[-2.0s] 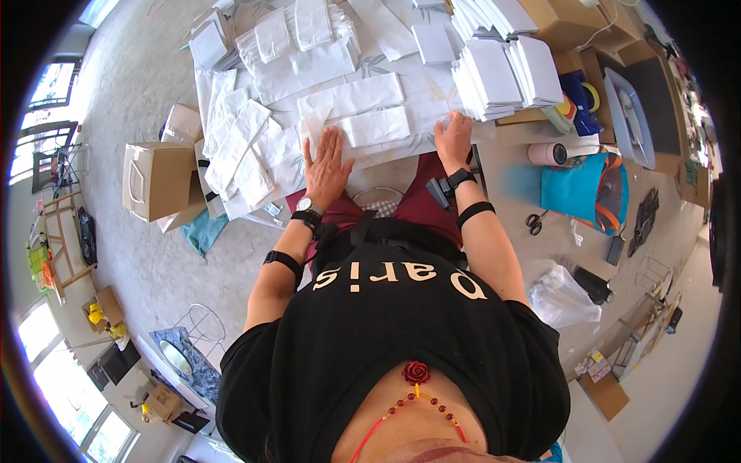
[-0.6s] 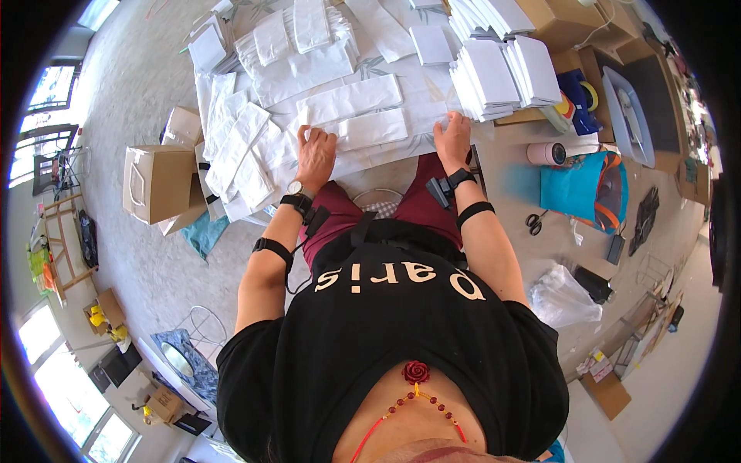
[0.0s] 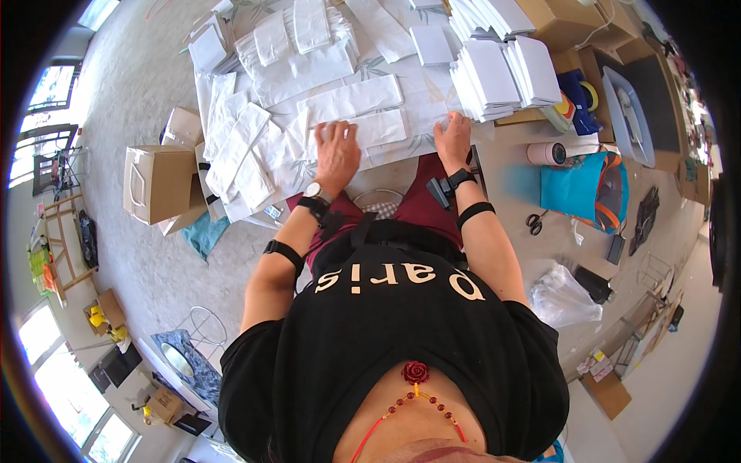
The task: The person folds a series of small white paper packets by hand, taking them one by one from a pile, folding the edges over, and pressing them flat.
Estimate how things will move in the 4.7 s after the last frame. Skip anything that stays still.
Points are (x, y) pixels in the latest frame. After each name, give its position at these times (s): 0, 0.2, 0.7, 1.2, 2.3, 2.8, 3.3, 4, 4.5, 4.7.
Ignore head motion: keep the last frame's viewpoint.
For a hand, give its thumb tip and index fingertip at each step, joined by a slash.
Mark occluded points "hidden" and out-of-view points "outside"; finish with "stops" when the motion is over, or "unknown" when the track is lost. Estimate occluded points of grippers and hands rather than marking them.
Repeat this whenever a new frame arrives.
left hand: (354, 146)/(355, 127) (389, 148)/(381, 110) (398, 144)/(393, 97) (403, 134)/(396, 99) (401, 132)/(398, 114) (403, 133)/(398, 114) (401, 132)/(400, 117) (357, 126)/(352, 128) stops
right hand: (437, 124)/(450, 115) (438, 124)/(451, 113) (440, 123)/(452, 115) (442, 122)/(452, 117) (439, 120)/(448, 121) (437, 110)/(443, 107) (403, 116)/(410, 106) (407, 121)/(413, 111) (400, 121)/(399, 114) (399, 121)/(397, 114)

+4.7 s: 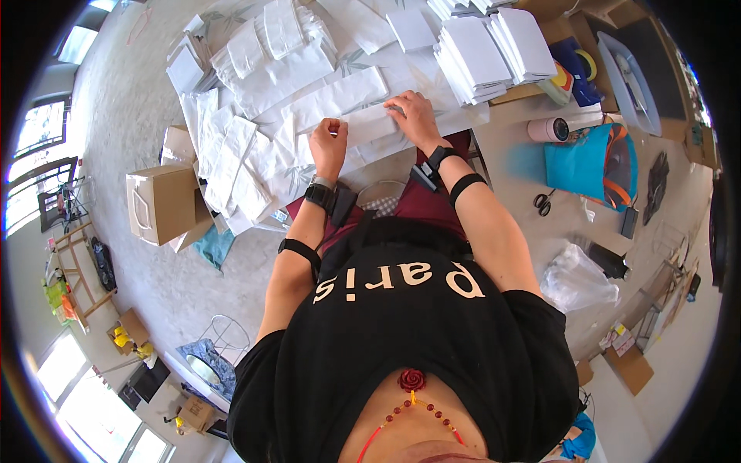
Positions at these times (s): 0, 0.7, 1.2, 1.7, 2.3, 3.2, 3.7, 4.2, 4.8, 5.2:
white paper strip: (362, 126) (360, 127) (355, 128) (343, 134) (339, 134) (318, 133) (341, 124) (352, 121) (366, 115) (372, 121)
left hand: (344, 124)/(340, 127) (342, 126)/(337, 127) (366, 153)/(355, 124) (295, 139)/(276, 135) (289, 131)/(281, 130) (330, 138)/(287, 122) (327, 157)/(298, 140) (328, 154)/(316, 137) (325, 154)/(319, 144) (327, 154)/(321, 144)
right hand: (388, 113)/(386, 107) (393, 124)/(386, 105) (390, 121)/(387, 98) (367, 156)/(363, 120) (371, 153)/(364, 119) (324, 109)/(329, 113) (369, 84)/(368, 89) (384, 85)/(390, 88) (423, 85)/(427, 91) (435, 94)/(440, 98)

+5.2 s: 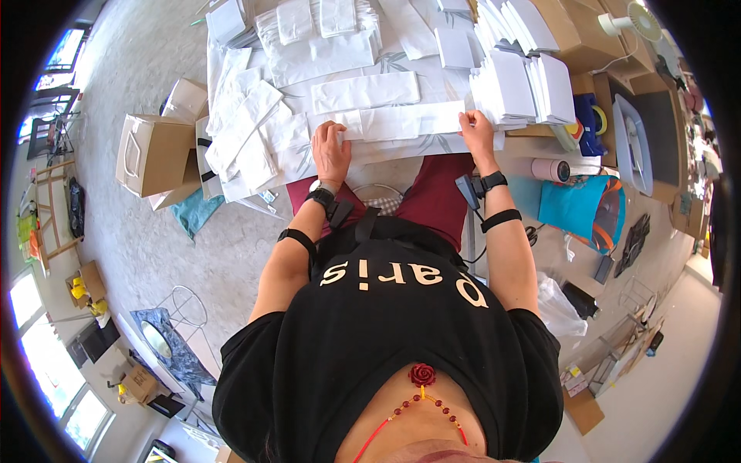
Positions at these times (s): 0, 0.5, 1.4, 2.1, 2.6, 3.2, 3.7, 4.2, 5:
white paper strip: (396, 122) (396, 123) (398, 123) (387, 122) (381, 123) (380, 125) (390, 129) (391, 121) (393, 120)
left hand: (344, 142)/(343, 130) (345, 141)/(344, 131) (346, 142)/(347, 131) (345, 140)/(345, 130) (336, 128)/(332, 128) (355, 129)/(356, 124) (364, 128)/(364, 121) (372, 125)/(367, 120) (384, 130)/(377, 122)
right hand: (459, 113)/(462, 118) (460, 116)/(464, 120) (461, 119)/(467, 113) (374, 129)/(372, 117) (369, 136)/(364, 115) (370, 138)/(366, 117) (370, 138)/(368, 116) (375, 135)/(374, 107) (411, 107)/(404, 113)

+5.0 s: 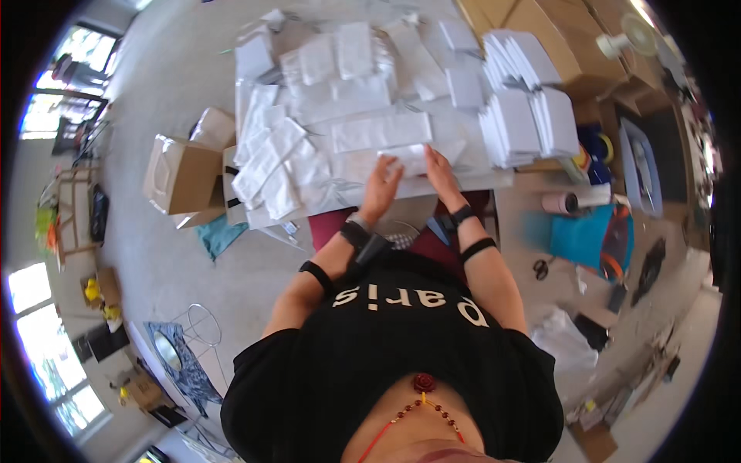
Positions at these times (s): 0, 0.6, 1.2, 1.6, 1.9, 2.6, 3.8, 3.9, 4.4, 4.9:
white paper strip: (409, 159) (411, 160) (412, 161) (417, 159) (419, 159) (420, 160) (438, 160) (439, 160) (435, 160) (425, 161)
white paper strip: (381, 131) (381, 131) (381, 131) (381, 131) (381, 131) (381, 131) (383, 131) (385, 129) (387, 116) (394, 121)
left hand: (401, 168)/(394, 160) (385, 162)/(377, 150) (383, 173)/(383, 159) (419, 187)/(418, 155) (420, 191)/(424, 159) unknown
right hand: (426, 146)/(420, 152) (430, 164)/(432, 160) (430, 163)/(432, 159) (431, 162)/(435, 155) (469, 172)/(473, 166) (450, 171)/(449, 163) (417, 165)/(418, 157) (417, 165)/(418, 157) (418, 164)/(417, 156) (403, 129)/(407, 126)

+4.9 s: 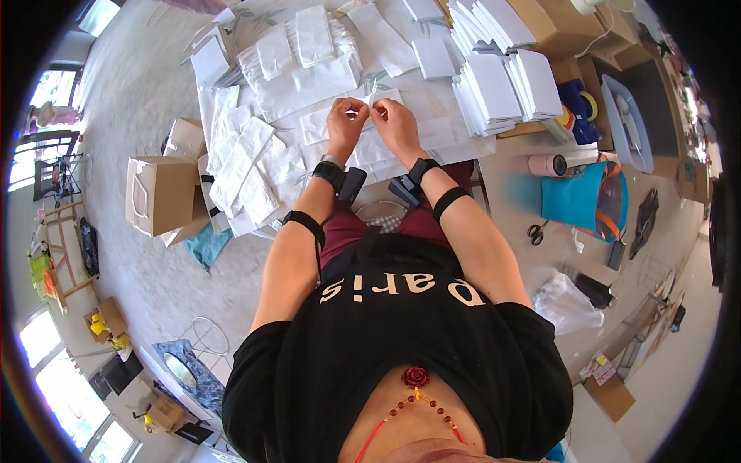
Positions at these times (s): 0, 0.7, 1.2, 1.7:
white paper strip: (361, 104) (353, 104) (341, 111) (331, 113)
left hand: (365, 108)/(363, 106) (348, 104)/(349, 103) (344, 112)/(340, 109) (331, 121)/(328, 120)
right hand: (372, 111)/(376, 107) (375, 103)/(379, 95) (349, 111)/(351, 108) (342, 119)/(345, 116)

